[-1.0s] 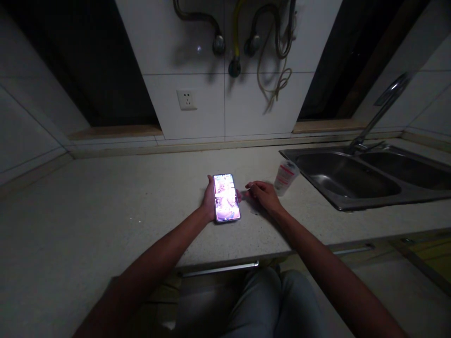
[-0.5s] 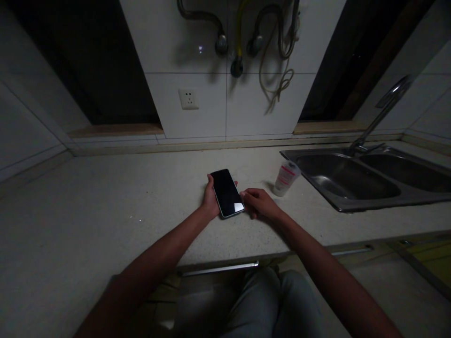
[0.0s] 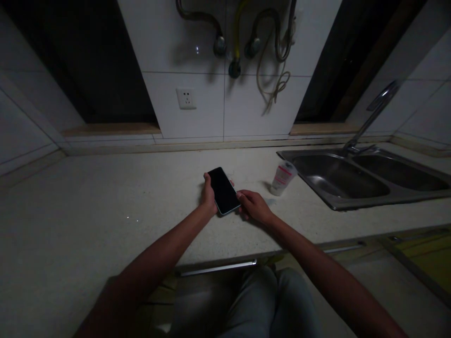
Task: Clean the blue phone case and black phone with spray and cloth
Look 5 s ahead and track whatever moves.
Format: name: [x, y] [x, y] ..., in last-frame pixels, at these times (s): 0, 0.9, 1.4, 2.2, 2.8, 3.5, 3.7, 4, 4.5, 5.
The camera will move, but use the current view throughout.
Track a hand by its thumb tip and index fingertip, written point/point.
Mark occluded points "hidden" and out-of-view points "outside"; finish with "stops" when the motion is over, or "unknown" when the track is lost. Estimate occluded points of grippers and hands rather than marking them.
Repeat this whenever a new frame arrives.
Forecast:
smartphone with black screen and white back: [223, 191] [224, 191] [233, 182] [224, 187] [223, 188] [227, 191] [226, 190] [208, 182] [209, 188] [214, 188]
blue cartoon phone case: [225, 193] [225, 195] [235, 185] [226, 186] [228, 188] [246, 187] [252, 178] [251, 187] [238, 196] [236, 196]
left hand: [206, 174]/[228, 178] [208, 176]/[231, 183] [239, 184]/[229, 177] [232, 200]/[232, 187] [227, 202]/[233, 192] [218, 203]/[232, 190] [220, 195]/[233, 184] [217, 172]/[217, 176] [219, 188]/[203, 175] [220, 190]/[207, 181]
right hand: [236, 193]/[237, 203] [237, 194]/[235, 202] [242, 190]/[243, 196] [234, 204]/[230, 196] [233, 204]/[229, 195] [255, 187]/[249, 184] [267, 180]/[259, 178] [262, 183]/[254, 183] [248, 196]/[245, 189] [243, 203]/[240, 194]

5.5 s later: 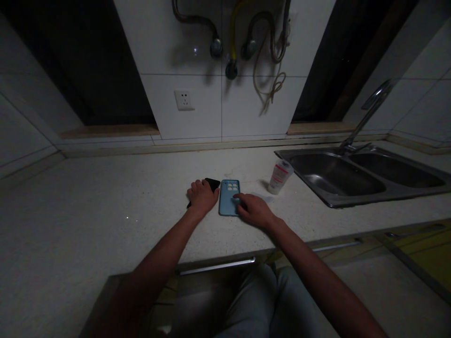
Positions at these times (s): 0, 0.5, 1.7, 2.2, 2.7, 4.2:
smartphone with black screen and white back: [211, 187] [209, 197] stops
small white cloth: [266, 199] [252, 201] [241, 198] [241, 202] [236, 213] [241, 202]
clear cleaner bottle with pink label: [280, 177] [280, 177] [280, 177] [271, 177] [257, 184] [284, 177]
left hand: [218, 188]/[206, 183] [214, 186]/[202, 185] [238, 191]/[237, 189] [238, 200]/[246, 189] [252, 189]/[252, 194] [241, 191]/[243, 189]
right hand: [238, 206]/[234, 198] [256, 188]/[258, 184] [290, 176]/[303, 174] [264, 182]/[271, 179] [256, 189]/[257, 187] [278, 175]/[278, 174]

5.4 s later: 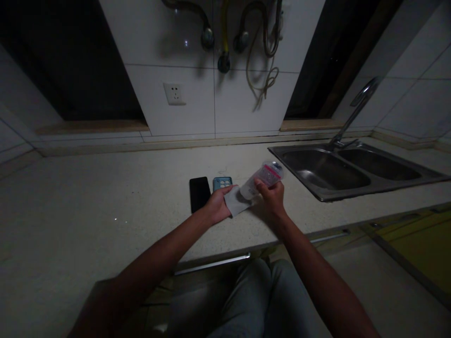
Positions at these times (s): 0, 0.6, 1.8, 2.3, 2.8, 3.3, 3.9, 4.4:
blue cartoon phone case: [223, 186] [223, 186] [223, 186] [223, 186] [223, 186] [223, 186] [228, 193] [228, 195]
small white cloth: [235, 201] [229, 204] [229, 198] [224, 188] [228, 191] [235, 192] [241, 193] [243, 180]
clear cleaner bottle with pink label: [261, 181] [259, 182] [271, 178] [276, 172] [274, 176] stops
left hand: [235, 187]/[241, 186] [234, 181]/[239, 192] [232, 177]/[238, 184] [222, 174]/[226, 174] [220, 173]/[225, 172] [224, 190]/[218, 189] [224, 182]/[222, 177] [227, 181]/[228, 183]
right hand: [255, 180]/[259, 180] [270, 169]/[268, 169] [260, 179]/[267, 176] [270, 175]/[283, 172] [224, 185]/[224, 180] unknown

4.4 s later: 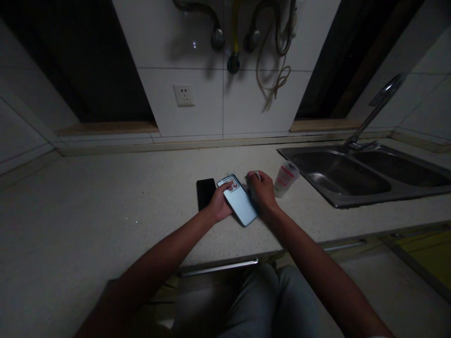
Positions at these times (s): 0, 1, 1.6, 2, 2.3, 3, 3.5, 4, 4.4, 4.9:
blue cartoon phone case: [238, 200] [237, 217] [235, 209] [238, 215] [239, 215] [233, 210] [235, 214] [239, 221] [235, 217] [236, 213]
small white cloth: [252, 183] [229, 191] [235, 214] [241, 210] [240, 195] hidden hidden [238, 195] hidden hidden
left hand: [235, 183]/[236, 186] [223, 176]/[238, 187] [222, 177]/[235, 184] [227, 180]/[238, 186] [227, 180]/[238, 186] [225, 180]/[237, 185] [226, 181]/[238, 185] [232, 179]/[242, 189] [227, 179]/[243, 185] [226, 178]/[240, 183]
right hand: [250, 173]/[247, 177] [232, 196]/[224, 189] [237, 245]/[225, 230] [250, 221]/[238, 213] [242, 197]/[238, 197] [231, 213]/[221, 217] [248, 223]/[250, 228] [243, 189]/[239, 190] [232, 210]/[229, 214] [240, 249]/[239, 239]

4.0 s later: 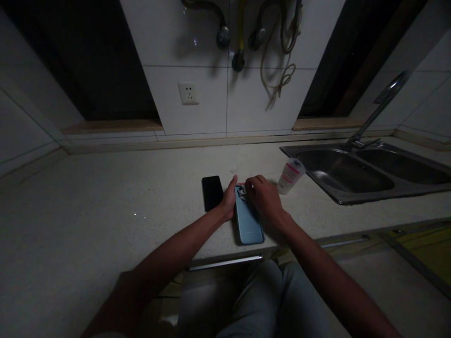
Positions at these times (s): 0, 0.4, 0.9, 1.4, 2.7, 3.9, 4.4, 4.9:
blue cartoon phone case: [248, 215] [243, 212] [245, 208] [250, 200] [242, 196] [243, 208] stops
small white cloth: [244, 192] hidden hidden hidden [234, 206] hidden hidden hidden
left hand: [238, 176]/[248, 185] [233, 176]/[248, 182] [232, 175]/[246, 179] [249, 187]/[256, 181] [229, 176]/[249, 179] [234, 176]/[252, 178] [234, 175]/[249, 181] [230, 175]/[245, 180]
right hand: [248, 185]/[245, 187] [239, 206]/[236, 209] [248, 242]/[246, 233] [253, 226]/[257, 218] [243, 227]/[227, 224] [242, 183]/[235, 181] [239, 212]/[228, 208] [254, 244]/[241, 239]

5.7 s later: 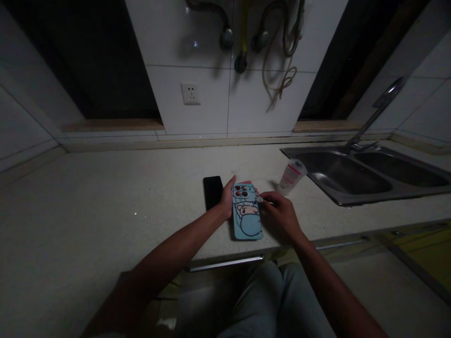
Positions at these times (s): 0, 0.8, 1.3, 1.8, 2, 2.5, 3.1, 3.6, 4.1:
smartphone with black screen and white back: [213, 192] [213, 192] [213, 192] [213, 192] [217, 198] [213, 196] [231, 188] [233, 188] [238, 194]
blue cartoon phone case: [247, 212] [242, 201] [247, 212] [255, 203] [260, 195] [264, 184] [264, 184] [264, 184] hidden
small white cloth: [260, 199] [231, 229] [259, 229] [272, 210] [274, 194] [260, 190] [240, 184] [247, 180] hidden
left hand: [237, 177]/[251, 181] [233, 175]/[250, 181] [238, 173]/[246, 177] [245, 176]/[247, 173] [229, 183]/[220, 175] [226, 189]/[213, 177] [234, 176]/[232, 175] [215, 167]/[238, 172] [221, 171]/[244, 177]
right hand: [260, 199]/[258, 198] [250, 233]/[239, 236] [263, 232]/[258, 230] [264, 208]/[261, 210] [270, 194]/[268, 200] [254, 190]/[253, 189] [233, 182]/[232, 181] [244, 174]/[241, 175] unknown

